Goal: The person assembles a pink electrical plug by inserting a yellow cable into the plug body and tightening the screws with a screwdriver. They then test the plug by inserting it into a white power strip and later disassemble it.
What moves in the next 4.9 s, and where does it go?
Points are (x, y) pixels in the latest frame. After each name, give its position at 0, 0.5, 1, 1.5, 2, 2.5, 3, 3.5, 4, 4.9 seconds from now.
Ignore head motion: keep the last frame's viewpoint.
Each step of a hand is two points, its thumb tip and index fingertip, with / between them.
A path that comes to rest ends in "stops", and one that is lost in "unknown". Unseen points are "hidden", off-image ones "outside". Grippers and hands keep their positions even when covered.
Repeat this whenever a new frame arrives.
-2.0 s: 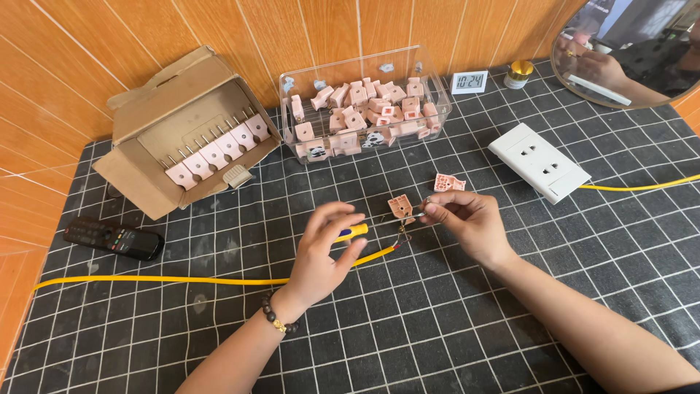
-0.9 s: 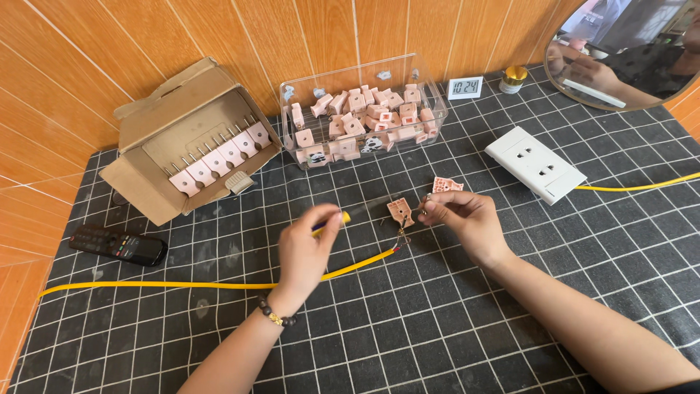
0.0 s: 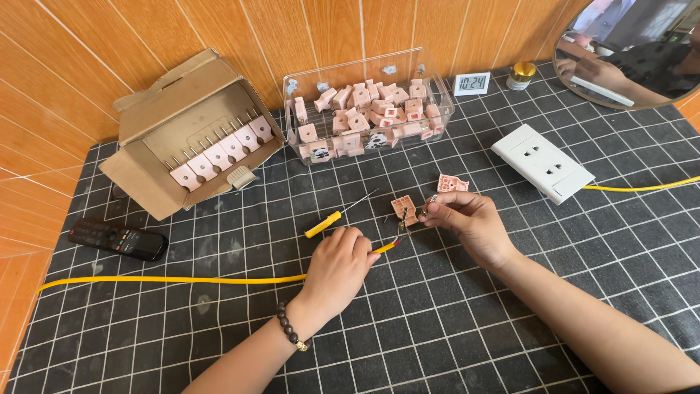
metal plug prong: (425, 207) (421, 213) stops
left hand: (375, 255)/(364, 255) (382, 248)/(379, 245) (384, 252)/(384, 249) (384, 250)/(384, 248) (382, 251)/(385, 250) (382, 251)/(385, 249) (382, 251)/(385, 249) (382, 249)/(383, 246) (381, 247)/(379, 245) (376, 242)/(375, 242)
right hand: (430, 206)/(428, 203) (425, 212)/(421, 209) (423, 219)/(420, 214) (421, 218)/(415, 215) (426, 219)/(420, 217) (423, 220)/(415, 220) stops

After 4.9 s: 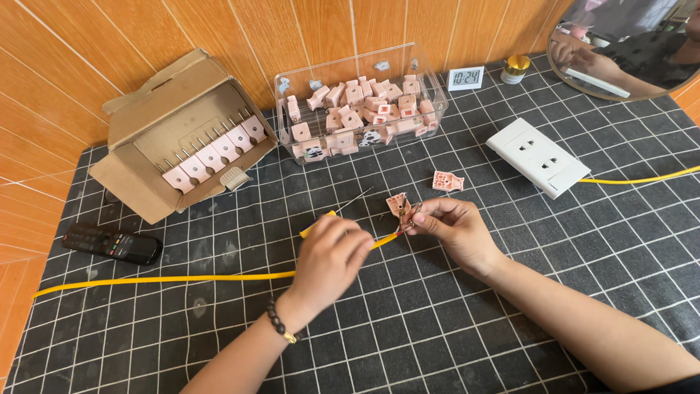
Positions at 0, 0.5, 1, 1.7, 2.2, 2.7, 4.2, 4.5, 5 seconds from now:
yellow and blue screwdriver: (330, 214) (332, 210) (350, 227) stops
left hand: (370, 241)/(369, 240) (323, 206)/(327, 203) (354, 231)/(354, 219) (352, 232)/(353, 225) (353, 232)/(356, 222) (355, 236)/(355, 222) (348, 226)/(346, 222) stops
right hand: (414, 216)/(411, 213) (420, 201)/(416, 200) (418, 205)/(415, 202) stops

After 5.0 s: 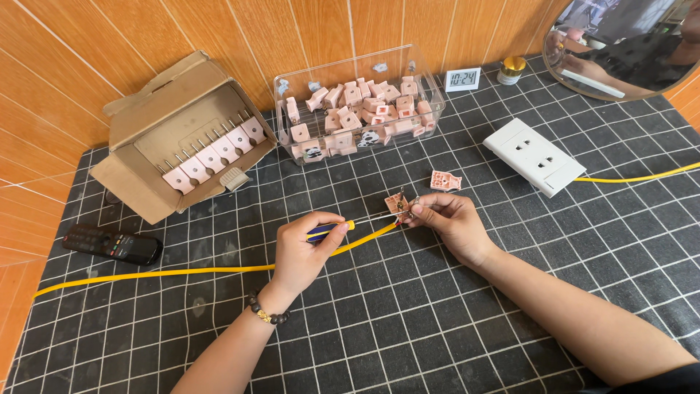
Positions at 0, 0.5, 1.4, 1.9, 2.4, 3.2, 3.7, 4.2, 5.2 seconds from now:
yellow and blue screwdriver: (346, 227) (346, 226) (346, 228) (346, 228) (353, 230) (323, 205) (326, 219) stops
left hand: (347, 224)/(346, 220) (347, 224)/(346, 221) (348, 226)/(348, 223) (347, 227)/(352, 223) (349, 231)/(352, 229) (327, 208)/(326, 197) (368, 244)/(369, 232) (367, 244)/(372, 233) (368, 248)/(373, 237)
right hand: (413, 206)/(410, 206) (414, 207)/(410, 207) (412, 207)/(409, 208) (413, 208)/(410, 207) (412, 209)/(410, 208) (412, 204)/(408, 203) (416, 203)/(411, 201) (452, 190)/(456, 166) (441, 196)/(444, 185)

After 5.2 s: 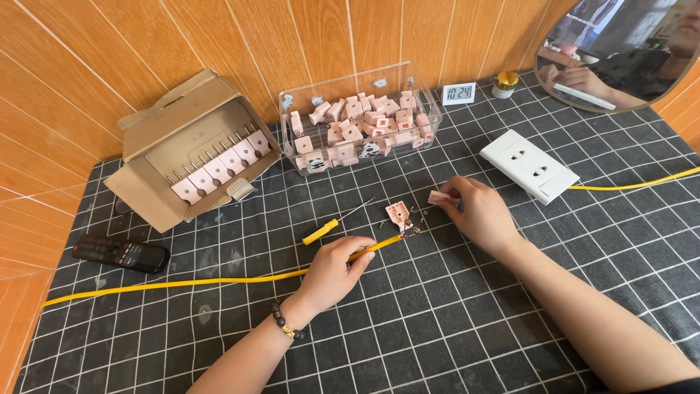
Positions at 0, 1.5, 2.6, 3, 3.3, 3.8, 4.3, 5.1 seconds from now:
yellow cable: (225, 280) (230, 287) (230, 293) (230, 292) (231, 291) (231, 301) stops
pink plug shell half with inner ribs: (440, 198) (415, 219) (405, 232) (405, 232) (407, 233) (394, 242) (398, 243) (406, 235)
left hand: (371, 254)/(375, 243) (370, 254)/(390, 235) (381, 266)/(408, 243) (384, 269)/(411, 243) (385, 267)/(414, 245) (382, 261)/(404, 244) (386, 263)/(401, 249) (387, 263)/(406, 252)
right hand: (440, 203)/(443, 193) (407, 228)/(400, 210) (407, 244)/(400, 224) (409, 243)/(399, 224) (410, 244)/(400, 226) (400, 255)/(391, 235) (396, 252)/(391, 235) (402, 231)/(393, 223)

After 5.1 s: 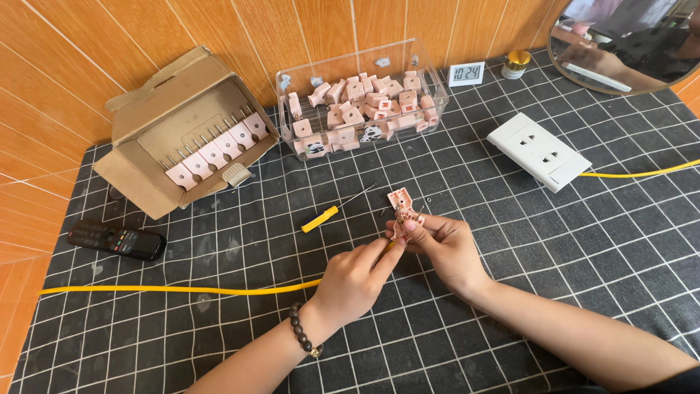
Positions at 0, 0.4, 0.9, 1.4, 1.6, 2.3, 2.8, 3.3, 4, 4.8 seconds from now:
pink plug shell half with inner ribs: (408, 224) (402, 225) (395, 240) (395, 245) (396, 235) (403, 228) (401, 223) (410, 224) (401, 232) (400, 233)
pink plug shell cover half: (400, 199) (400, 199) (400, 199) (400, 199) (400, 199) (400, 199) (400, 199) (402, 198) (367, 195) (370, 217)
left hand: (387, 254)/(407, 243) (388, 245)/(389, 234) (386, 239)/(388, 231) (386, 241)/(387, 234) (383, 233)/(386, 221) (393, 250)/(401, 241) (396, 246)/(403, 236) (397, 220)/(400, 189) (368, 213)/(385, 184) (377, 239)/(367, 215)
right hand: (403, 220)/(394, 212) (395, 232)/(390, 221) (388, 250)/(381, 237) (386, 256)/(380, 245) (386, 245)/(382, 237) (398, 231)/(387, 224) (397, 214)/(380, 211) (409, 215)/(391, 220) (397, 225)/(385, 232) (393, 227)/(379, 231)

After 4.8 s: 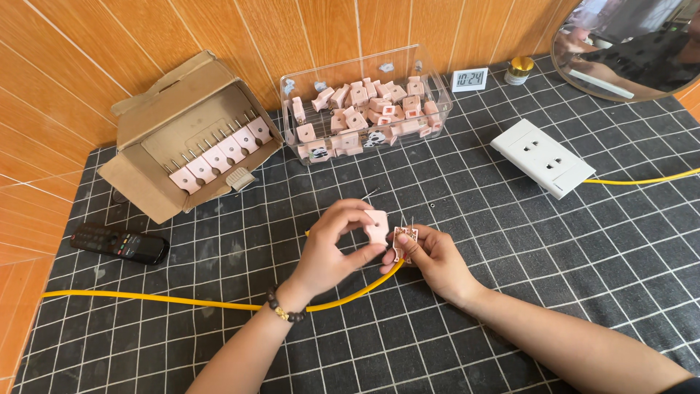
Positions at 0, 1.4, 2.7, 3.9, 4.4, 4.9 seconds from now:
pink plug shell half with inner ribs: (405, 241) (409, 246) (403, 246) (403, 243) (403, 245) (383, 231)
pink plug shell cover half: (376, 225) (405, 239) (394, 243) (396, 240) (396, 242) (376, 228)
left hand: (383, 247)/(373, 223) (398, 265)/(409, 244) (371, 227)/(383, 221) (399, 253)/(392, 212) (397, 250)/(393, 219) (380, 231)/(376, 213)
right hand: (398, 234)/(384, 239) (391, 251)/(387, 235) (380, 259)/(375, 243) (387, 256)/(391, 214) (383, 259)/(388, 213) (444, 207)/(438, 200)

